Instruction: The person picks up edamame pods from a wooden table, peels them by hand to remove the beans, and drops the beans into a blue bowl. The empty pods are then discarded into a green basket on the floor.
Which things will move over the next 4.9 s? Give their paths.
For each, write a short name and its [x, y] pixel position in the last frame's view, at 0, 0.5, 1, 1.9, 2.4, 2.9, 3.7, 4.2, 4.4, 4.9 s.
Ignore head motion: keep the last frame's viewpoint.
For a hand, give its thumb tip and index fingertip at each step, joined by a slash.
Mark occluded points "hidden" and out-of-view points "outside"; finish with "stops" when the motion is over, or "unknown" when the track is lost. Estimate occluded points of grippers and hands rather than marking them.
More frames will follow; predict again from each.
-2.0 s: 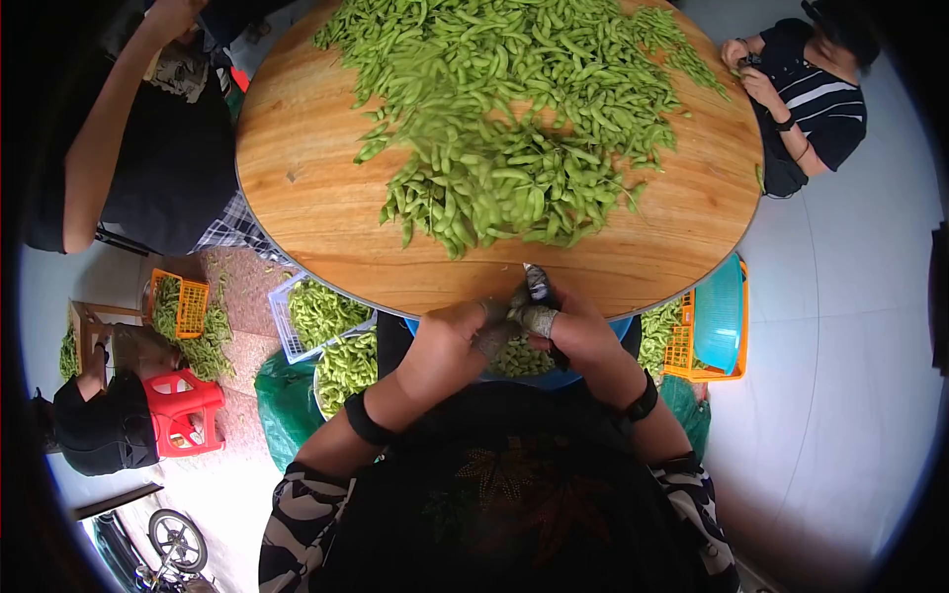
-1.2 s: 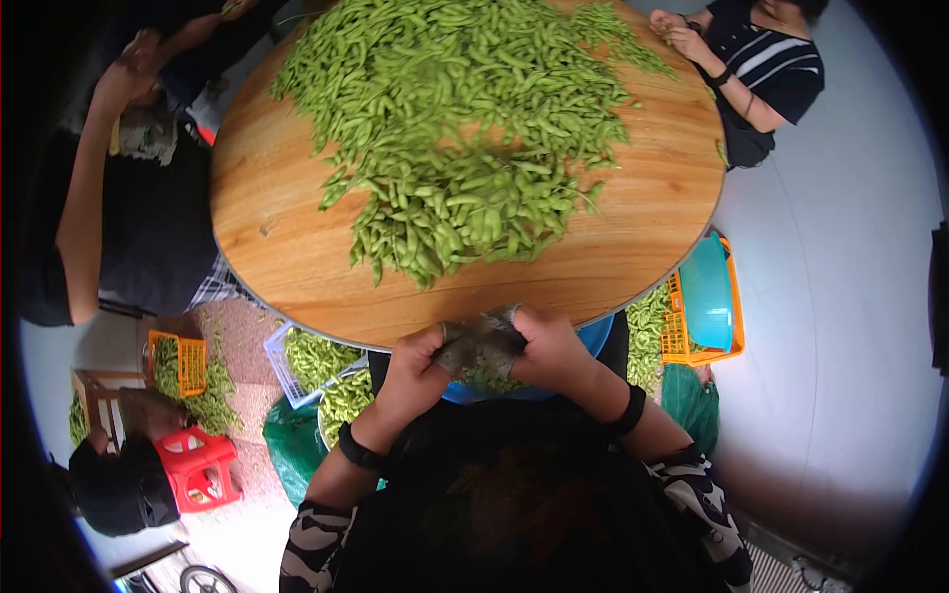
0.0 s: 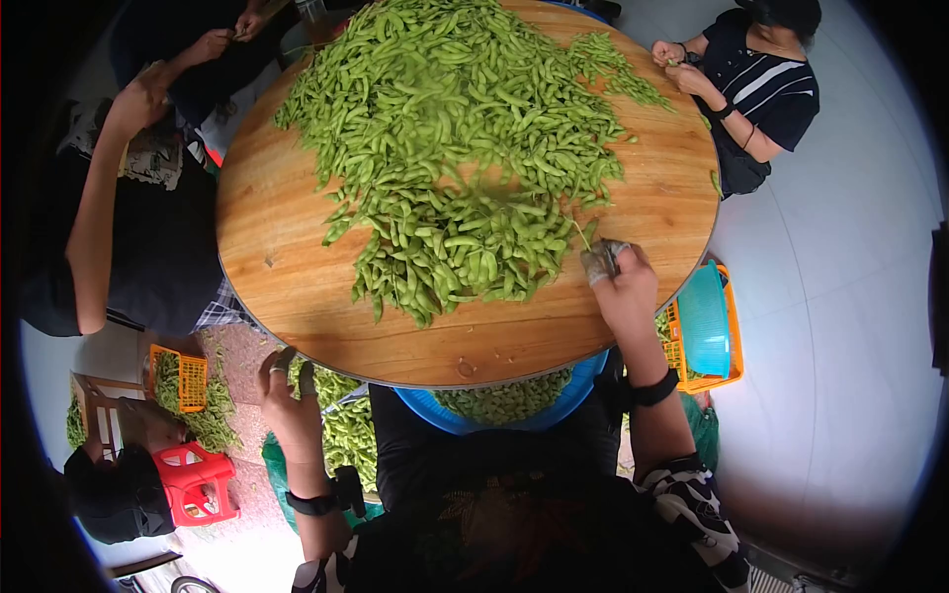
green edamame pod: hidden hidden hidden [489, 356] [486, 355] [489, 366] [490, 378] [461, 399] [471, 420] [473, 396]
left hand: [305, 369]/[291, 352] [393, 354]/[400, 347] [303, 369]/[291, 353] [483, 383]/[490, 376] [482, 386]/[488, 371] [477, 389]/[478, 384] [474, 404]/[486, 410] [438, 413]/[450, 405] [454, 410]/[462, 405] [462, 398]/[472, 400]
right hand: [592, 261]/[601, 250] [574, 280]/[587, 262] [586, 307]/[590, 285] [515, 395]/[499, 381] [512, 388]/[494, 368] [507, 379]/[487, 372] [500, 391]/[500, 357] [501, 416]/[503, 394] [477, 395]/[479, 371] [487, 384]/[484, 369]

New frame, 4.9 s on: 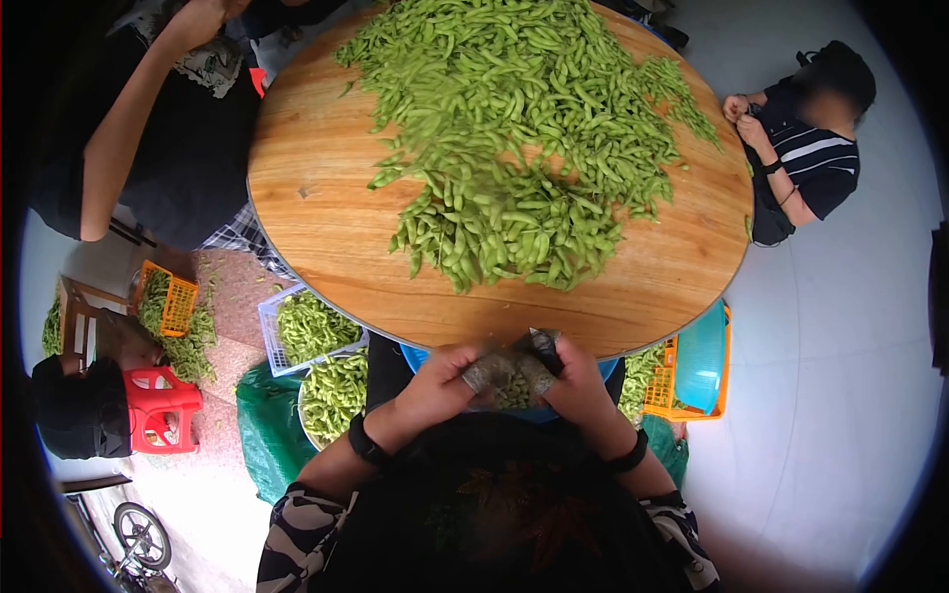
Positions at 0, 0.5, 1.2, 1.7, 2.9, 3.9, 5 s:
green edamame pod: hidden hidden [505, 327] [510, 338] [504, 372] [506, 365] hidden
left hand: [494, 371]/[504, 376] [318, 333]/[299, 338] [500, 351]/[510, 341] [497, 362]/[501, 352] [484, 385]/[492, 391] [494, 375]/[505, 380] [451, 340]/[457, 330]
right hand: [521, 362]/[519, 347] [578, 270]/[598, 262] [521, 364]/[521, 330] [520, 363]/[506, 335] [505, 379]/[512, 346] [513, 355]/[504, 342] [482, 333]/[493, 309]

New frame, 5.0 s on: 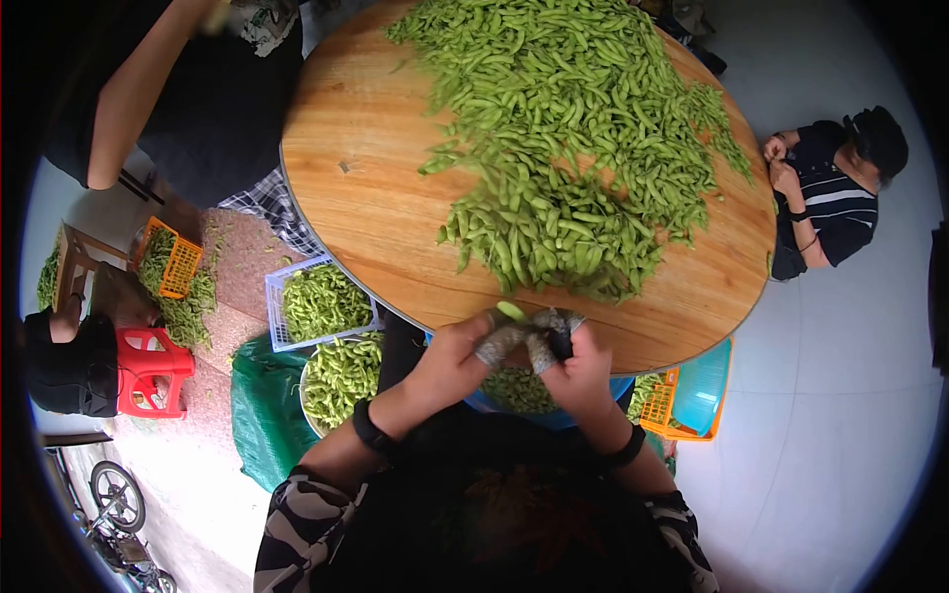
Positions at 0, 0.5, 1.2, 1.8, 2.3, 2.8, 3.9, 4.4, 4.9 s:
green edamame pod: [512, 311] [532, 331] [534, 356] [550, 357] [530, 362] [524, 358] hidden hidden hidden
green edamame pod: hidden hidden hidden hidden hidden hidden [555, 290] [507, 224] [551, 311]
left hand: [499, 343]/[506, 334] [525, 363]/[531, 352] [527, 366]/[517, 361] [539, 372]/[540, 376] [508, 379]/[508, 373] [499, 380]/[507, 383] [555, 315]/[560, 303] [502, 256]/[512, 233] [536, 338]/[541, 331]
right hand: [534, 340]/[547, 316] [549, 365]/[542, 328] [552, 371]/[532, 348] [563, 369]/[567, 334] [556, 387]/[567, 364] [554, 373]/[555, 360] [574, 329]/[584, 303] [607, 315]/[616, 296] [580, 361]/[574, 330]

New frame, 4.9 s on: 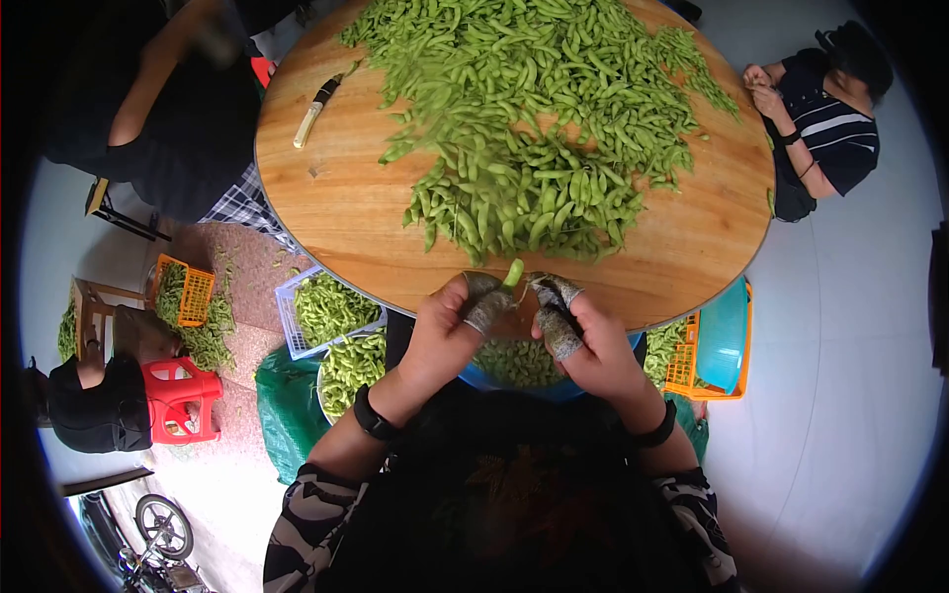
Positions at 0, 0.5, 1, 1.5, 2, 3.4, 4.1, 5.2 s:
green edamame pod: [513, 274] [520, 297] [516, 309] [523, 315] [524, 344] [520, 351] [517, 384] [520, 347]
left hand: [501, 305]/[506, 296] [506, 326]/[518, 317] [501, 333]/[510, 319] [512, 334]/[512, 319] [512, 369]/[531, 351] [506, 355]/[509, 341] [504, 356]/[517, 359] [516, 361]/[531, 351]
right hand: [549, 323]/[540, 290] [538, 341]/[532, 319] [533, 330]/[519, 308] [539, 344]/[522, 326] [530, 354]/[534, 324] [526, 359]/[525, 346] [527, 359]/[527, 335] [540, 346]/[534, 322]

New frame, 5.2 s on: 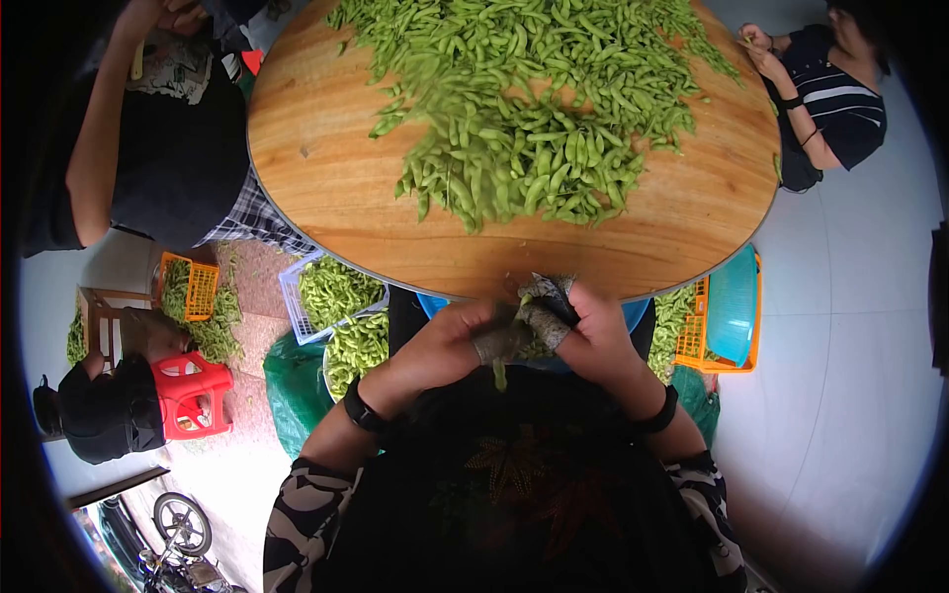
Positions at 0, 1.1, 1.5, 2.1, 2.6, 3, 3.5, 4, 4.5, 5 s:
green edamame pod: [517, 314] [512, 305] [513, 294] [526, 318] [498, 309] [477, 303] [516, 253] hidden hidden hidden
left hand: [513, 330]/[529, 319] [512, 330]/[511, 322] [489, 315]/[482, 312] [520, 345]/[530, 329] [509, 349]/[518, 332] [468, 327]/[483, 312] [535, 282]/[541, 265] [340, 284]/[337, 281] [413, 288]/[410, 263] [509, 270]/[525, 243]
right hand: [538, 313]/[532, 288] [540, 322]/[514, 304] [536, 323]/[523, 315] [527, 328]/[533, 293] [534, 337]/[542, 314] [539, 346]/[538, 317] [561, 292]/[572, 274] [524, 338]/[525, 320] [536, 213]/[546, 196] [545, 278]/[553, 250]

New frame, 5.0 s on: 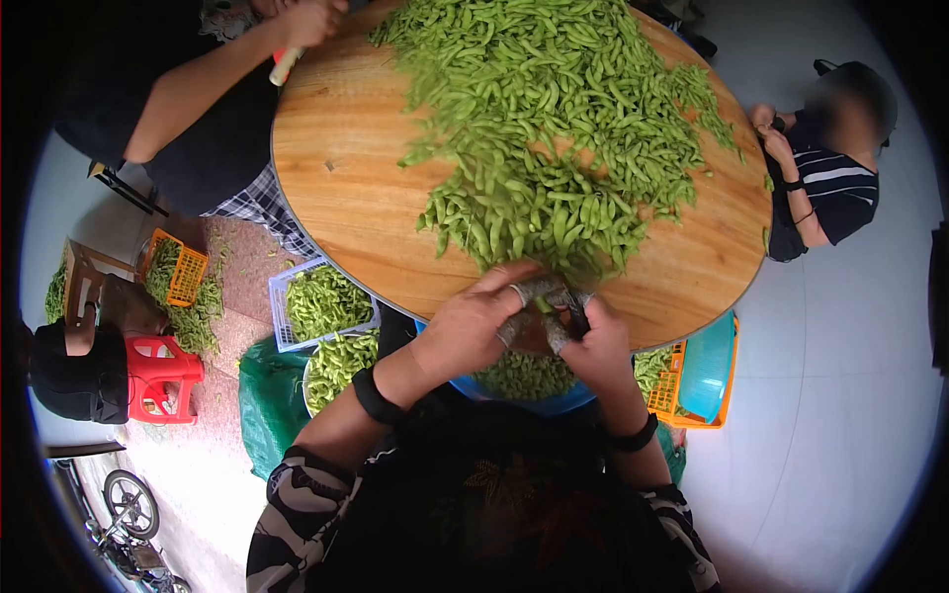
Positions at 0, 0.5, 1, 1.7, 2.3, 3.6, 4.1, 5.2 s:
green edamame pod: [543, 304] [545, 318] [541, 319] [538, 324] [529, 354] [551, 338] hidden hidden
left hand: [524, 316]/[541, 294] [532, 342]/[541, 337] [522, 337]/[525, 330] [525, 353]/[521, 356] [496, 382]/[520, 363] [519, 356]/[518, 348] [478, 335]/[484, 320] [531, 346]/[530, 340]
right hand: [550, 327]/[560, 302] [564, 358]/[553, 335] [547, 348]/[542, 320] [554, 355]/[538, 334] [537, 366]/[546, 338] [561, 346]/[563, 337] [575, 310]/[592, 294] [547, 367]/[544, 330]

